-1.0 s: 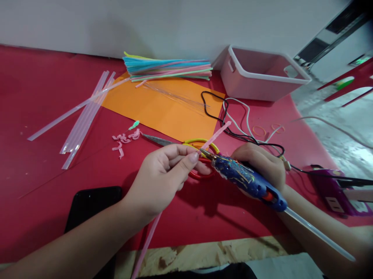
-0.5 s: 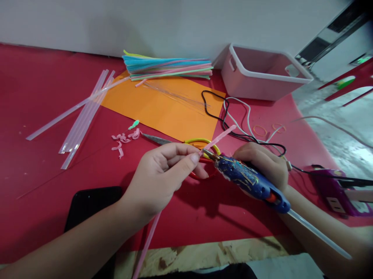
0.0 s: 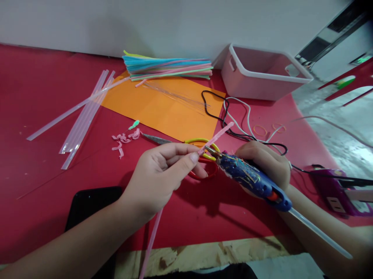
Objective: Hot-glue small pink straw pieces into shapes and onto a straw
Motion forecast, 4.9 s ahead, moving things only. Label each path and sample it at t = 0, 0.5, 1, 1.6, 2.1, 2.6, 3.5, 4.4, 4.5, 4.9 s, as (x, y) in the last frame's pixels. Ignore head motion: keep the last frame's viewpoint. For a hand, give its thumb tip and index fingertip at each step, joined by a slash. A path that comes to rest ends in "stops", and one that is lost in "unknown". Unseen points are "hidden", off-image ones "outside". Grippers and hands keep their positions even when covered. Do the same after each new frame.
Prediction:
right hand: (233, 164)/(233, 164) (234, 164)/(234, 164) (235, 163)/(235, 163) (236, 167)/(235, 164) (236, 163)/(235, 162) (238, 160)/(237, 161) (239, 156)/(239, 157) (235, 164)/(231, 163) (234, 164)/(231, 162) (237, 162)/(233, 162)

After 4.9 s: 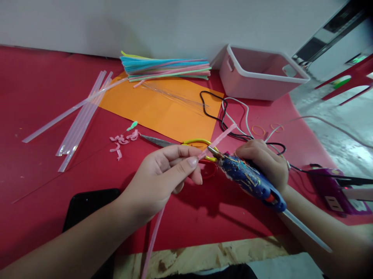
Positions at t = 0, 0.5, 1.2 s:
left hand: (199, 157)/(202, 160) (197, 158)/(205, 155) (196, 157)/(205, 151)

